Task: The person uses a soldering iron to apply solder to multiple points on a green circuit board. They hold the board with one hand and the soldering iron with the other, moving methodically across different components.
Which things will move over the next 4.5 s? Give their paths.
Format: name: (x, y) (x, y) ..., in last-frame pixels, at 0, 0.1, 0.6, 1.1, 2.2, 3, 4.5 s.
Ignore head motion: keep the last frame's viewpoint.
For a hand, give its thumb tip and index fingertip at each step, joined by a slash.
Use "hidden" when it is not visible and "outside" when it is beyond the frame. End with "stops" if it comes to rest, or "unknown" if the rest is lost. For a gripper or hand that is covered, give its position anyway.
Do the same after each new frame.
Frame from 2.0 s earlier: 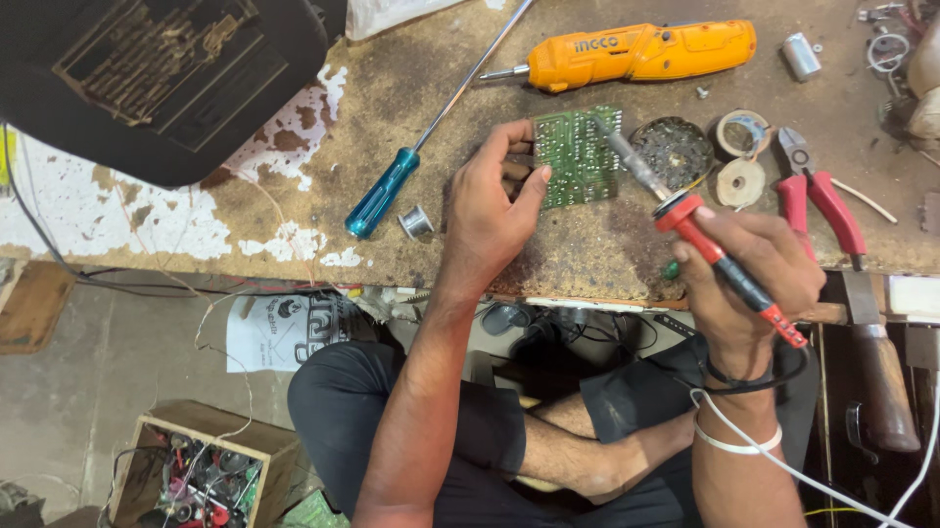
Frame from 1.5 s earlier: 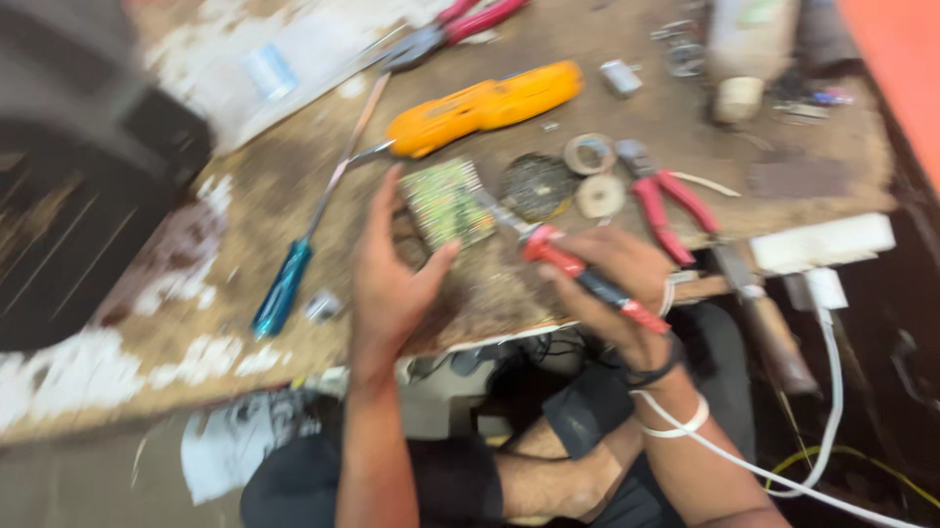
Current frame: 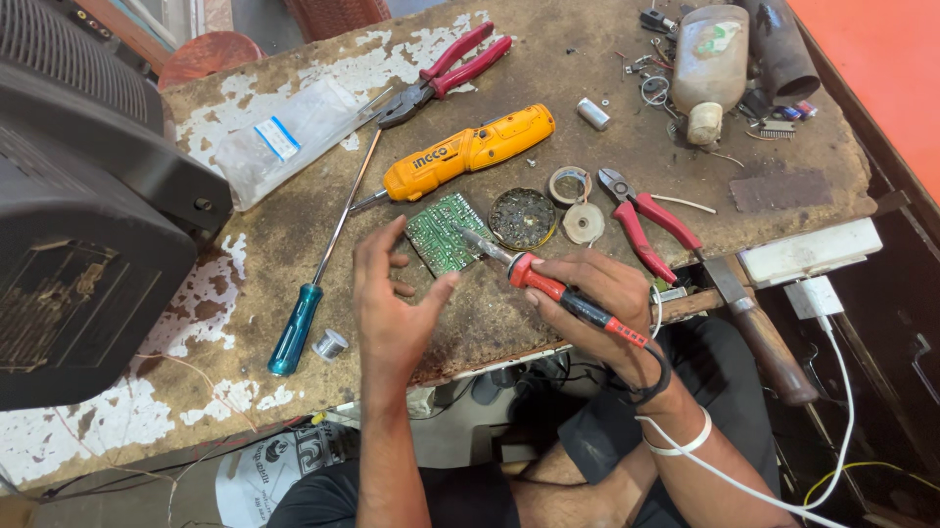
red and black soldering iron: (539, 280) (540, 281) (537, 279) (546, 265) (552, 266) (549, 280) (547, 282)
green circuit board: (448, 235) (448, 235) (450, 232) (445, 235) (417, 285) (446, 281) (446, 289)
left hand: (454, 284)/(402, 223) (466, 288)/(405, 220) (448, 279)/(392, 220) (438, 279)/(422, 248) (380, 263)/(374, 253) (399, 253)/(398, 229) (431, 266)/(418, 231)

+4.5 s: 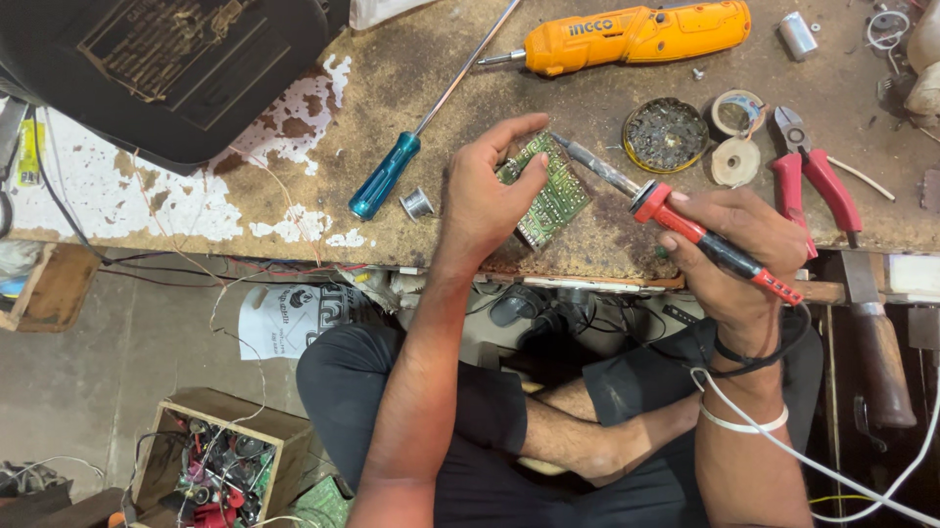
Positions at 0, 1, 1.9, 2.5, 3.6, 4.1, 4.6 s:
left hand: (544, 157)/(543, 115) (542, 161)/(539, 118) (545, 160)/(541, 119) (543, 162)/(535, 134) (545, 162)/(528, 142) (548, 163)/(536, 137) (552, 165)/(533, 147)

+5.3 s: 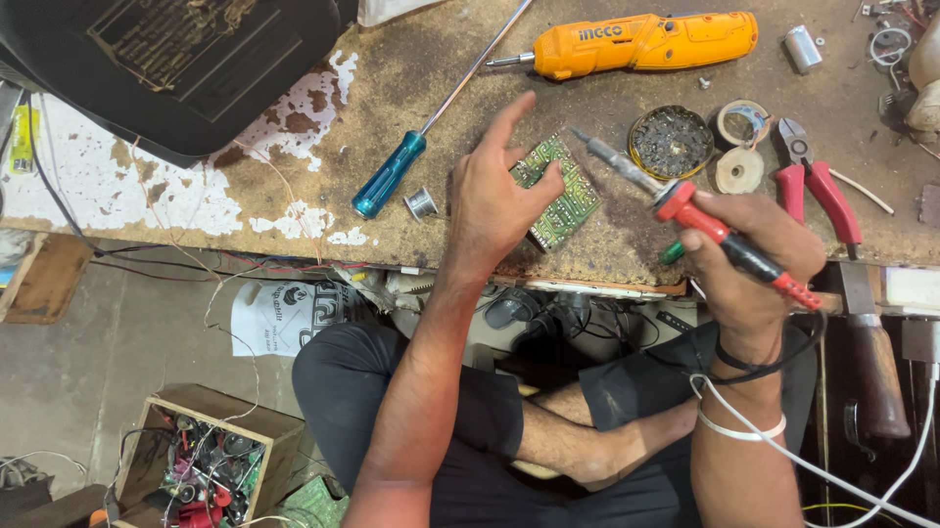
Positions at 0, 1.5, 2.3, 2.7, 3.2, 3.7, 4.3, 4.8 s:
red and black soldering iron: (690, 216) (737, 212) (685, 224) (680, 223) (682, 222) (682, 223) stops
green circuit board: (555, 191) (531, 145) (561, 171) stops
left hand: (556, 168)/(524, 100) (533, 145)/(520, 103) (571, 167)/(562, 102) (571, 167)/(562, 105) (568, 169)/(563, 113) (572, 162)/(551, 108) (569, 162)/(546, 125) (568, 163)/(548, 130)
right hand: (681, 227)/(698, 203) (748, 238)/(761, 203) (676, 244)/(704, 209) (666, 246)/(696, 211) (671, 245)/(698, 212) (667, 246)/(696, 212) stops

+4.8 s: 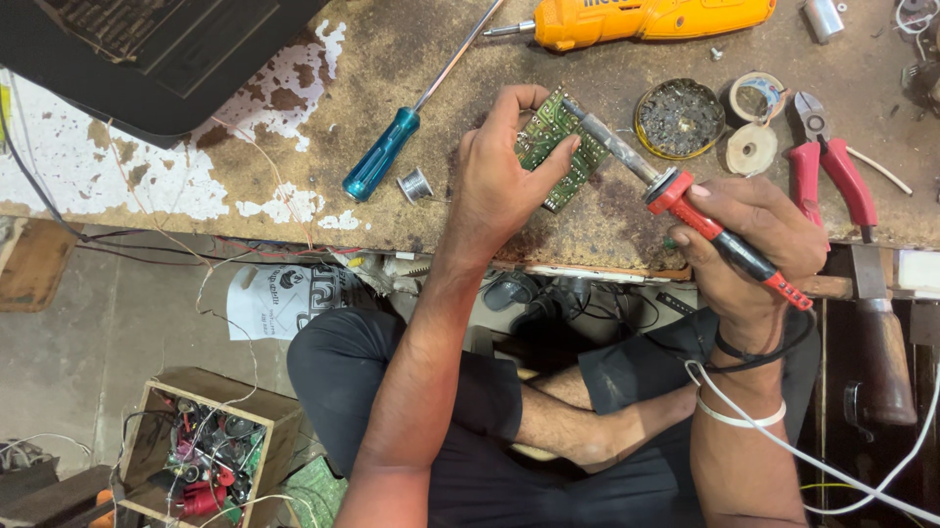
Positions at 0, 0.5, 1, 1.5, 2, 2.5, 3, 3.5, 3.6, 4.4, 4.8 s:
red and black soldering iron: (681, 204) (679, 206) (683, 204) (679, 207) (678, 206) (705, 194) (744, 179) (742, 180) (740, 180) (762, 171) (758, 171)
green circuit board: (558, 150) (564, 157) (562, 156) (563, 154) (563, 155) (550, 134) (511, 99) (472, 68) (479, 66) (582, 157) (582, 157)
left hand: (570, 140)/(549, 104) (576, 147)/(554, 116) (576, 148)/(553, 109) (576, 150)/(547, 93) (580, 147)/(549, 110) (552, 129)/(527, 100) (490, 101)/(490, 89) (482, 100)/(446, 48) (478, 104)/(453, 52) (497, 122)/(501, 61) (528, 130)/(529, 104)
right hand: (669, 228)/(697, 192) (668, 225)/(696, 197) (672, 223)/(698, 196) (668, 222)/(695, 197) (667, 224)/(693, 197) (696, 213)/(722, 184) (738, 197)/(767, 166) (735, 201)/(762, 171) (735, 199)/(764, 171) (760, 190)/(788, 162) (754, 192)/(784, 163)

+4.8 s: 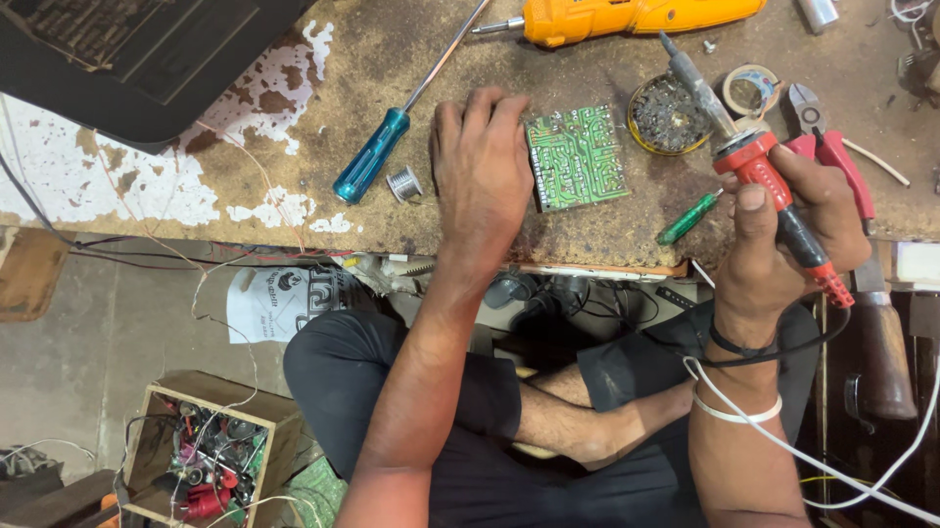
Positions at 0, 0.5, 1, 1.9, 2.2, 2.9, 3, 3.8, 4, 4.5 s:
red and black soldering iron: (752, 166) (750, 163) (713, 200) (720, 217) (722, 217) (719, 225) (719, 224) (728, 223) stops
left hand: (520, 128)/(520, 101) (533, 113)/(522, 99) (541, 118)/(536, 101) (567, 148)/(562, 136) (563, 154)/(559, 149) (569, 168)/(564, 161) (569, 166)/(565, 161) (558, 144)/(555, 139) (533, 122)/(530, 115) (543, 140)/(548, 125)
right hand: (748, 188)/(777, 157) (741, 188)/(771, 158) (711, 207)/(733, 189) (731, 222)/(740, 202) (732, 222)/(736, 206) (730, 228)/(741, 215) (731, 229)/(741, 216) (741, 230)/(749, 212) stops

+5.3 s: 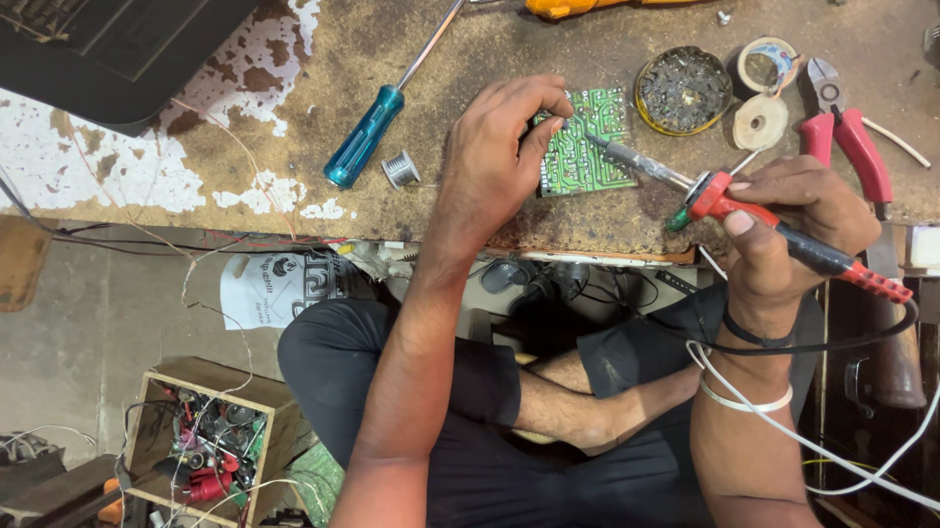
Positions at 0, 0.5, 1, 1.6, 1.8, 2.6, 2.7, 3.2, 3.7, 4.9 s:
red and black soldering iron: (730, 205) (732, 204) (745, 194) (742, 194) (743, 194) (735, 215) (729, 217) (718, 215) (711, 214) (716, 231)
green circuit board: (583, 142) (582, 146) (586, 147) (587, 147) (588, 145) (591, 147) (593, 146) (594, 148) (595, 148) (603, 146)
left hand: (560, 123)/(561, 109) (556, 127)/(558, 110) (553, 109)/(547, 98) (559, 124)/(558, 106) (554, 116)/(549, 103) (557, 147)/(558, 139) (558, 146)/(558, 138) (560, 145)/(563, 135) (556, 142)/(561, 135) (573, 148)/(572, 130)
right hand: (742, 215)/(748, 197) (742, 212)/(751, 194) (758, 200)/(766, 184) (755, 200)/(764, 182) (756, 202)/(763, 185) (746, 222)/(755, 204) (738, 222)/(747, 207) (729, 222)/(737, 205) (707, 215)/(728, 210) (695, 223)/(729, 215)

